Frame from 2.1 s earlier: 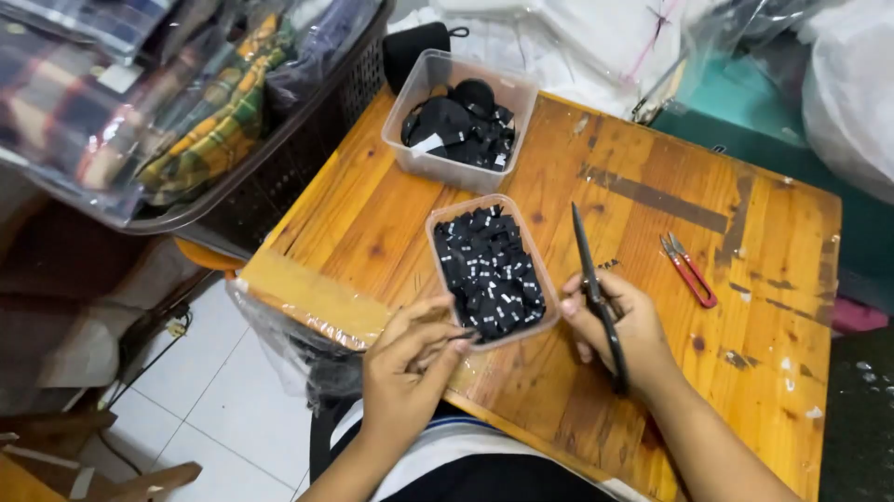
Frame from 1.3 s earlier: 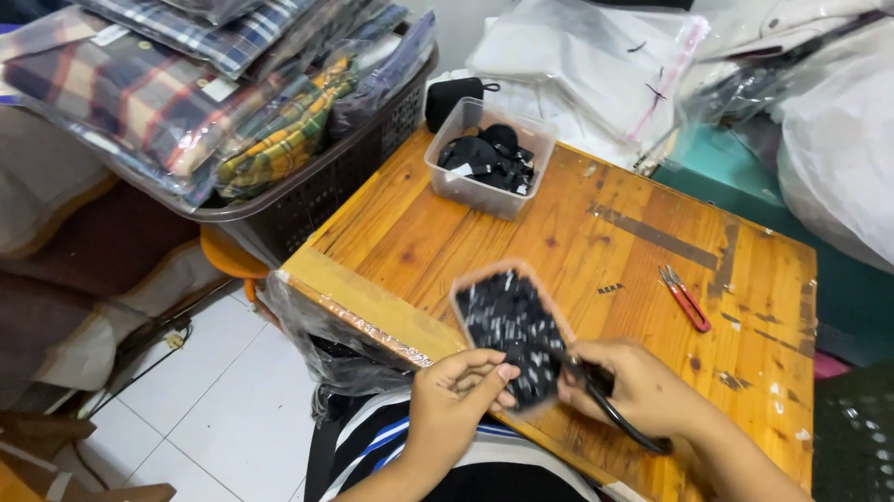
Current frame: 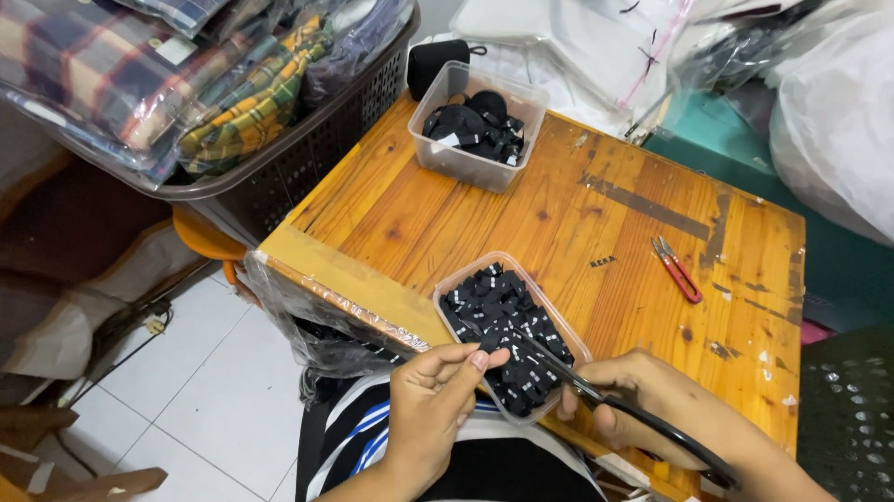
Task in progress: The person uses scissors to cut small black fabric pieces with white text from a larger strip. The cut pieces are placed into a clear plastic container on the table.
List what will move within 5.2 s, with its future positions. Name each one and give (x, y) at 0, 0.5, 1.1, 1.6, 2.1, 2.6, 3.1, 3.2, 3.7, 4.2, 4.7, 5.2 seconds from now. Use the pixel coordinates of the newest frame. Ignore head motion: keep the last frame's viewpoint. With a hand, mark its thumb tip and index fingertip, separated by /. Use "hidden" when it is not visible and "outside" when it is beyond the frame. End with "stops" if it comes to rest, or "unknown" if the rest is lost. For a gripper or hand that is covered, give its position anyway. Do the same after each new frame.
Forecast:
large black scissors: (601, 396) (599, 401) (586, 399) (589, 373) (595, 368) (632, 396) (595, 403) (591, 403) (583, 396) (585, 379) (606, 360) (601, 404)
black fabric label strip with white text: (487, 344) (501, 349) (498, 352) (512, 363) (531, 384) (496, 349) (503, 355) (504, 355) (504, 360) (530, 381) (541, 379) (477, 338)
left hand: (478, 358)/(487, 352) (491, 361)/(498, 358) (496, 357)/(510, 362) (506, 366)/(513, 359) (551, 409)/(545, 383) (492, 362)/(506, 355) (502, 365)/(516, 372) (502, 364)/(516, 374) (505, 367)/(518, 377) (526, 388)/(541, 393) (529, 390)/(539, 389) (471, 357)/(485, 349)
right hand: (596, 412)/(569, 423) (590, 416)/(577, 429) (551, 404)/(584, 428) (561, 384)/(546, 386) (552, 369)/(556, 382) (601, 461)/(591, 404) (553, 417)/(578, 433) (550, 415)/(578, 428) (543, 410)/(575, 430) (540, 383)/(532, 383) (558, 367)/(562, 368) (574, 462)/(587, 428)

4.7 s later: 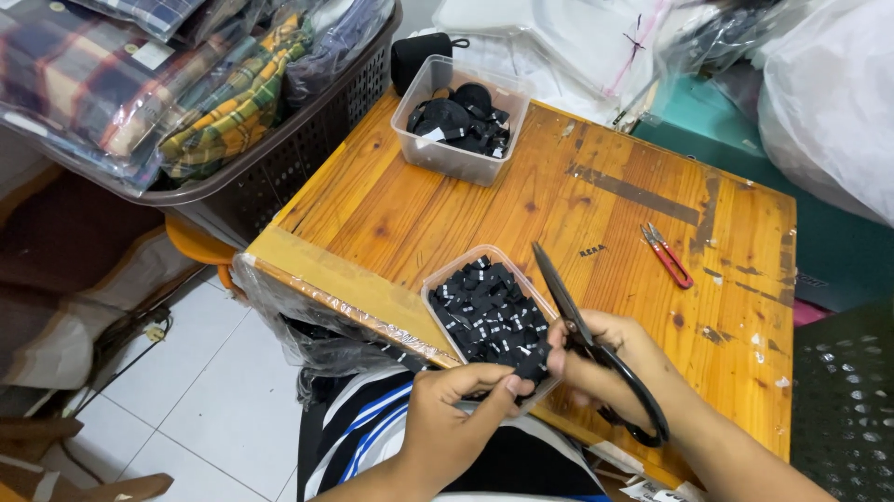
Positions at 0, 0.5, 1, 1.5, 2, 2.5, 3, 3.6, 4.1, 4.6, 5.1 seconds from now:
large black scissors: (594, 349) (585, 392) (591, 396) (586, 395) (577, 392) (581, 375) (584, 366) (613, 391) (589, 396) (583, 394) (580, 393)
black fabric label strip with white text: (528, 370) (463, 332) (471, 339) (491, 352) (488, 352) (492, 351) (533, 375) (481, 341) (490, 347) stops
left hand: (516, 381)/(526, 380) (457, 351)/(471, 342) (469, 352)/(485, 358) (487, 362)/(503, 366) (487, 361)/(504, 367) (489, 358)/(507, 360) (528, 383)/(544, 379) (474, 357)/(485, 348) (482, 358)/(501, 361) stops
right hand: (545, 357)/(550, 358) (557, 450)/(573, 416) (549, 417)/(570, 430) (540, 412)/(572, 432) (535, 409)/(582, 424) (535, 394)/(565, 413) (548, 368)/(551, 385) (577, 433)/(574, 417) (550, 415)/(582, 431) (538, 411)/(577, 431) (539, 413)/(563, 433)

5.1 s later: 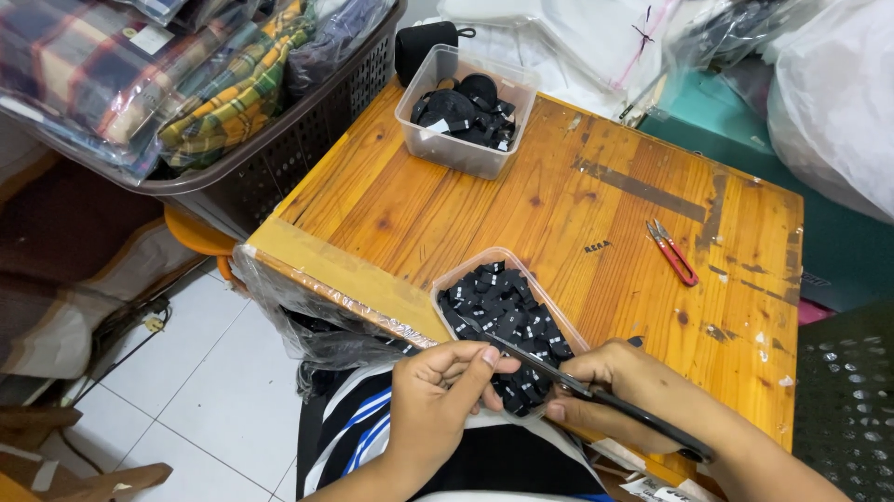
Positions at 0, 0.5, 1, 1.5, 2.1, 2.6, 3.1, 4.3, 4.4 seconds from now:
large black scissors: (584, 390) (586, 370) (587, 368) (623, 379) (591, 390) (586, 388) (586, 383) (598, 392) (593, 392)
black fabric label strip with white text: (494, 346) (513, 358) (533, 371) (489, 339) (492, 343) (495, 344) (497, 341) (481, 334) (487, 338)
left hand: (491, 351)/(508, 361) (505, 363)/(516, 363) (528, 383)/(536, 381) (480, 356)/(489, 349) (482, 356)/(493, 352) (490, 353)/(500, 352) (489, 347)/(501, 349) (478, 346)/(496, 347) (484, 351)/(501, 349)
right hand: (542, 410)/(567, 429) (534, 381)/(539, 384) (536, 371)/(544, 385) (593, 452)/(572, 391) (548, 433)/(571, 425) (532, 411)/(580, 422) (538, 404)/(573, 418) (570, 454)/(565, 416) (557, 443)/(566, 419)

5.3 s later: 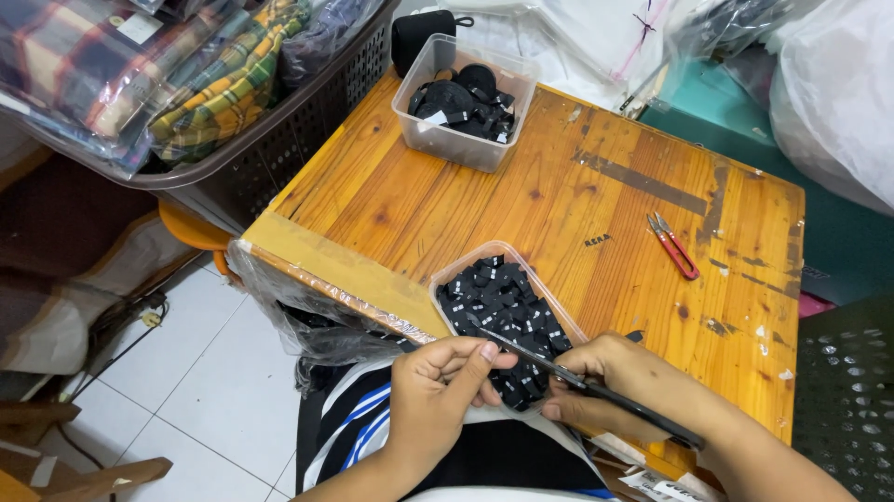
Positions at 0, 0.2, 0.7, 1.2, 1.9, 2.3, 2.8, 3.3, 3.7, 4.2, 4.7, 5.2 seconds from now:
large black scissors: (584, 386) (588, 367) (583, 370) (616, 374) (589, 391) (582, 389) (583, 383) (596, 365) (579, 373) (628, 356) (610, 385) (586, 386)
black fabric label strip with white text: (493, 340) (493, 338) (531, 368) (490, 335) (486, 341) (488, 343) (487, 337) (488, 339) (522, 378) (510, 352) (478, 325) (490, 340)
left hand: (491, 349)/(506, 354) (488, 345)/(503, 351) (528, 379)/(536, 380) (488, 352)/(504, 345) (485, 350)/(506, 353) (488, 349)/(507, 356) (486, 345)/(508, 352) (486, 346)/(500, 341) (535, 387)/(516, 318) (507, 368)/(504, 355) (474, 346)/(477, 340) (487, 350)/(500, 352)
right hand: (537, 410)/(578, 420) (537, 383)/(567, 403) (530, 371)/(547, 381) (576, 450)/(572, 387) (540, 429)/(571, 423) (534, 418)/(580, 414) (538, 418)/(578, 417) (557, 416)/(572, 387) (527, 379)/(534, 390) (647, 445)/(582, 375) (564, 400)/(551, 404) (538, 396)/(547, 411)

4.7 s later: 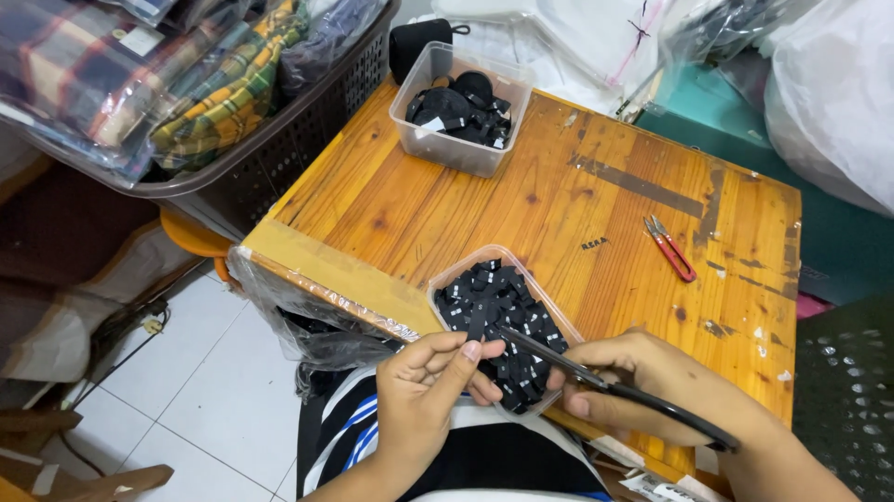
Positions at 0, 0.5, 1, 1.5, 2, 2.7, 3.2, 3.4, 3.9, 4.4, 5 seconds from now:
large black scissors: (608, 388) (585, 389) (585, 387) (574, 374) (593, 357) (593, 388) (579, 391) (576, 391) (579, 390) (585, 371) (606, 351)
black fabric label strip with white text: (476, 329) (488, 344) (488, 342) (520, 371) (532, 366) (475, 333) (484, 343) (482, 341) (484, 339) (524, 373) (539, 365)
left hand: (472, 351)/(476, 344) (485, 354)/(499, 356) (486, 353)/(494, 355) (525, 386)/(519, 387) (522, 383)/(524, 377) (470, 348)/(481, 354) (484, 353)/(500, 358) (482, 350)/(499, 358) (484, 347)/(501, 355) (524, 381)/(523, 386) (519, 384)/(525, 379)
right hand: (562, 403)/(550, 408) (537, 399)/(546, 414) (534, 406)/(553, 417) (525, 374)/(535, 387) (544, 358)/(560, 365) (551, 431)/(569, 415) (531, 410)/(567, 418) (528, 409)/(563, 416) (533, 418)/(566, 416) (524, 391)/(551, 374) (554, 358)/(576, 354)

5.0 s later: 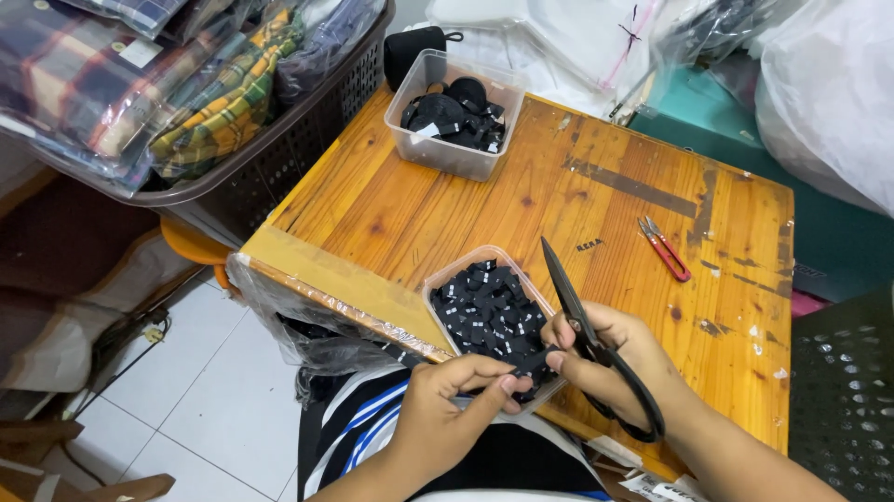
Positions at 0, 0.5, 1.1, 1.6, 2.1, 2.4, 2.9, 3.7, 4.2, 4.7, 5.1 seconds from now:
large black scissors: (598, 349) (602, 380) (577, 382) (572, 385) (570, 382) (571, 367) (573, 363) (570, 387) (565, 391) (568, 391) (571, 373)
black fabric label strip with white text: (532, 364) (468, 329) (479, 337) (478, 338) (478, 338) (479, 338) (519, 376) (461, 329) (473, 341) (475, 339) (515, 371)
left hand: (513, 383)/(518, 378) (458, 349)/(469, 335) (472, 353)/(482, 347) (472, 349)/(484, 350) (470, 347)/(482, 349) (473, 346)/(484, 350) (519, 388)/(527, 380) (455, 346)/(467, 348) (471, 352)/(481, 357) (474, 348)/(488, 355) (511, 379)/(519, 386)
right hand: (548, 357)/(569, 353) (563, 415)/(579, 408) (533, 406)/(563, 411) (522, 402)/(558, 413) (517, 402)/(566, 408) (523, 388)/(545, 399) (531, 365)/(532, 376) (558, 463)/(549, 416) (525, 440)/(551, 421) (519, 426)/(561, 417) (511, 382)/(514, 374)

